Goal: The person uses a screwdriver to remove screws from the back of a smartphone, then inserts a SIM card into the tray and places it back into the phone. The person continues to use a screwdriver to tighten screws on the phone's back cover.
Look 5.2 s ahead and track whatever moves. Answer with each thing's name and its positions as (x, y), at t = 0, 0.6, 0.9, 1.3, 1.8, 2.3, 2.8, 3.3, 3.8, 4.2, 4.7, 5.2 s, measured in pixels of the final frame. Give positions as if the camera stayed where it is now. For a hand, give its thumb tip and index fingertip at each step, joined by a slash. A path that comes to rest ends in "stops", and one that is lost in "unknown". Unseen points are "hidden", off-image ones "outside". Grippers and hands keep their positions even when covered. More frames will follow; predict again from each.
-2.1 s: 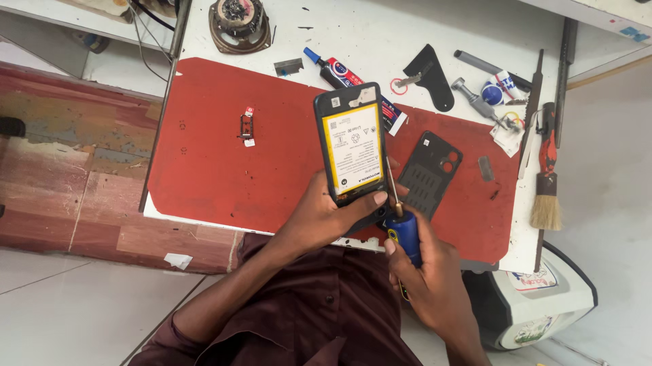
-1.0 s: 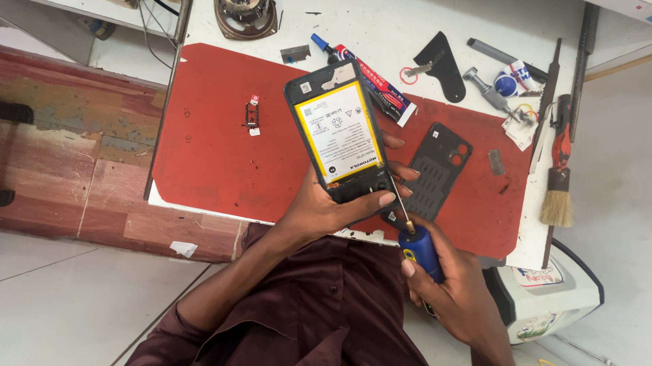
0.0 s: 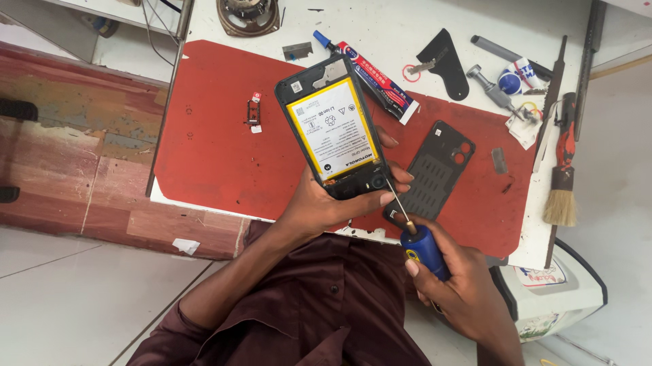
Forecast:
smartphone with exposed battery: (335, 134) (327, 127) (328, 126) (317, 130) (318, 138) (319, 142) (320, 144) (307, 142) (296, 135) (313, 131) (324, 130) (316, 131)
blue electric screwdriver: (424, 251) (417, 245) (413, 242) (414, 245) (395, 247) (392, 247) (393, 244) (397, 245) (413, 243) (424, 249) stops
left hand: (387, 195)/(383, 137) (382, 187)/(371, 129) (385, 187)/(374, 129) (383, 178)/(364, 108) (388, 182)/(370, 109) (388, 185)/(371, 112) (387, 185)/(370, 116) (379, 177)/(355, 110) (373, 172)/(350, 108) (382, 184)/(368, 121) (385, 187)/(373, 124) (381, 188)/(367, 123)
right hand: (406, 262)/(401, 217) (399, 255)/(398, 218) (396, 250)/(393, 216) (399, 253)/(399, 212) (381, 257)/(381, 219) (379, 254)/(377, 219) (380, 249)/(376, 218) (382, 250)/(377, 219) (397, 246)/(393, 218) (407, 260)/(413, 226) (407, 258)/(412, 216) (408, 259)/(412, 219)

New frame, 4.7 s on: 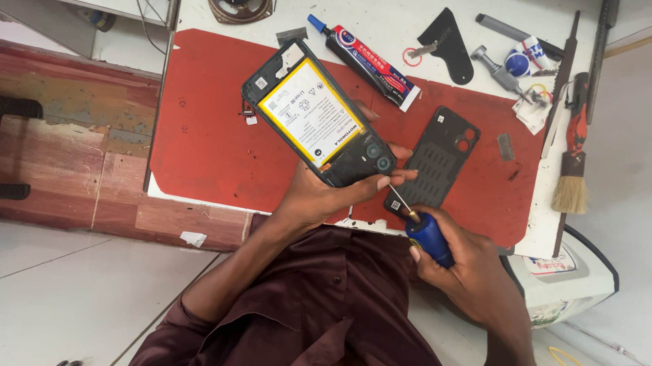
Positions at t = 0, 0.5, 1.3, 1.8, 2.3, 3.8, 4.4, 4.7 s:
smartphone with exposed battery: (319, 119) (311, 121) (293, 121) (295, 120) (310, 121) (398, 113) (386, 99) (394, 92)
blue electric screwdriver: (429, 239) (427, 239) (397, 237) (394, 235) (433, 234) (404, 235) (406, 233) (421, 234)
left hand: (384, 178)/(370, 111) (379, 179)/(364, 110) (370, 163)/(345, 102) (372, 164)/(348, 105) (382, 179)/(368, 120) (429, 151)/(442, 136) (420, 139)/(439, 136) (427, 141)/(447, 139)
right hand: (409, 250)/(414, 207) (409, 251)/(414, 210) (383, 243)/(375, 218) (379, 242)/(374, 214) (412, 245)/(405, 214) (421, 194)/(390, 179) (418, 191)/(388, 188) (436, 189)/(396, 198)

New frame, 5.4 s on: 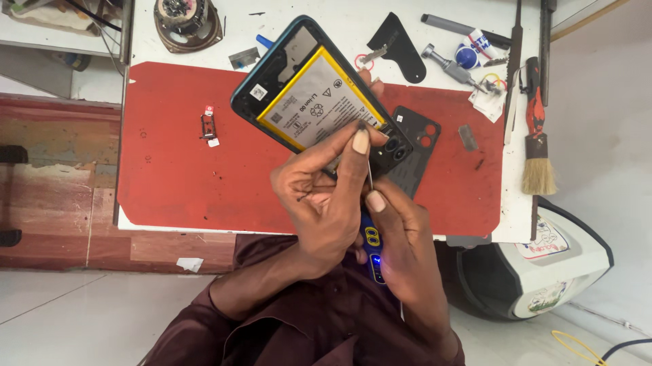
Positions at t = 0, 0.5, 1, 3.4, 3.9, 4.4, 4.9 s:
smartphone with exposed battery: (321, 105) (263, 70) (394, 134) (256, 134) (239, 131) (322, 171) (344, 185)
blue electric screwdriver: (372, 234) (426, 228) (476, 203) hidden hidden hidden hidden
left hand: (360, 139)/(378, 138) (320, 103)/(331, 94) (405, 172)/(415, 144) (263, 127)/(271, 101) (247, 133)/(173, 74) (344, 214)/(358, 217) (297, 190)/(324, 98)
right hand: (374, 190)/(347, 203) (417, 201)/(407, 192) (433, 168)/(447, 182) unknown

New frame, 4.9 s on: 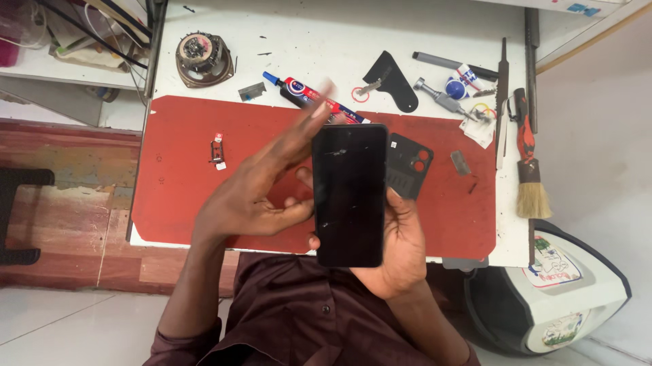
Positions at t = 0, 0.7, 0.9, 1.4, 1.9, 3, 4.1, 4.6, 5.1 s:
smartphone with exposed battery: (349, 195) (366, 193) (369, 190) (367, 192) (355, 196) (329, 177) (305, 186) stops
black SIM tray: (216, 151) (216, 151) (216, 151) (216, 151) (216, 151) (216, 151) hidden (222, 135) (206, 133)
left hand: (307, 198)/(334, 115) (324, 193)/(335, 120) (325, 186)/(339, 125) (322, 181)/(340, 125) (334, 181)/(346, 134) (317, 183)/(313, 132) (223, 148)/(219, 142) (208, 138)/(201, 133) (191, 139)/(184, 120)
right hand: (392, 187)/(347, 172) (410, 189)/(357, 169) (416, 187)/(359, 165) (411, 190)/(363, 173) (390, 205)/(350, 176) (345, 201)/(373, 151) (318, 196)/(332, 163) (325, 194)/(335, 166) (317, 183)/(335, 163)

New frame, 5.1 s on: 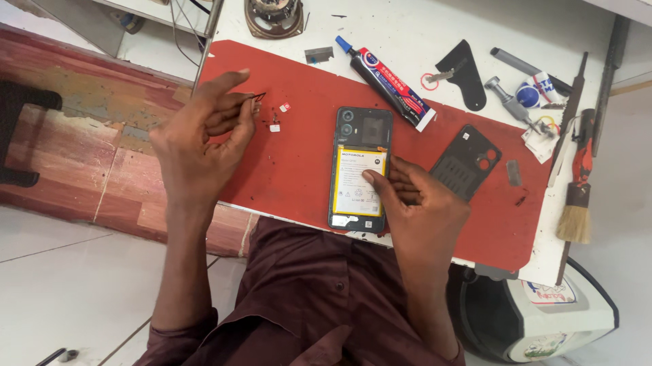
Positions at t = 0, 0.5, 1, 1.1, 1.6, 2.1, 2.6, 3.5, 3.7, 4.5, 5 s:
black SIM tray: (256, 98) (269, 104) (241, 98) (243, 105) (247, 121) (239, 122) (254, 141) (390, 197) (389, 196) (388, 193) (400, 184)
white SIM card: (275, 128) (275, 128) (275, 128) (275, 128) (275, 128) (273, 133) (314, 153) (396, 195) (395, 193) (403, 186) (407, 182)
left hand: (248, 103)/(244, 81) (257, 110)/(260, 97) (233, 96)/(229, 87) (230, 102)/(227, 93) (237, 122)/(234, 112) (228, 120)/(227, 113) (242, 147)/(239, 141) (370, 210)/(372, 200) (372, 211)/(375, 201) (362, 209)/(375, 195) (288, 113)/(282, 103)
right hand: (370, 174)/(390, 156) (371, 177)/(389, 157) (350, 187)/(354, 165) (329, 189)/(329, 167) (294, 181)/(293, 161) (269, 133)/(269, 124) (284, 139)/(290, 123) (406, 202)/(409, 182) (404, 201)/(404, 182) (398, 192)/(396, 184) (418, 189)/(415, 178)

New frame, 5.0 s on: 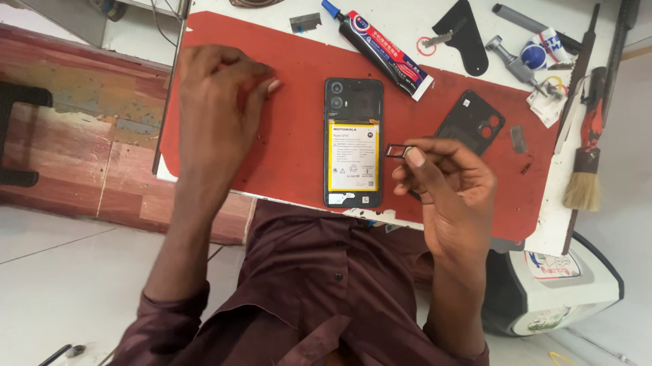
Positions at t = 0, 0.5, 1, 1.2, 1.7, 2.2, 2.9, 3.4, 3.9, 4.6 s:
black SIM tray: (398, 151) (404, 149) (413, 150) (416, 152) (415, 153) (412, 141) (403, 161) (405, 167) (402, 170) (394, 173)
white SIM card: (407, 151) (417, 149) (426, 152) (430, 153) (428, 155) (424, 146) (414, 158) (412, 163) (409, 166) (399, 171)
red and white SIM card: hidden hidden hidden hidden hidden (380, 137) (395, 161) hidden hidden hidden
left hand: (276, 83)/(269, 72) (266, 78)/(258, 73) (291, 75)/(287, 58) (342, 121)/(348, 101) (373, 140)/(369, 126) (366, 142)/(366, 137) (383, 159)/(391, 115) (391, 173)/(405, 117) (390, 176)/(402, 132) (377, 180)/(381, 155)
right hand: (418, 156)/(414, 145) (424, 156)/(424, 140) (432, 159)/(436, 141) (436, 160)/(439, 144) (434, 160)/(440, 145) (431, 151)/(437, 143) (423, 162)/(426, 145) (421, 164)/(425, 149) (415, 167)/(420, 153) (406, 173)/(410, 159)

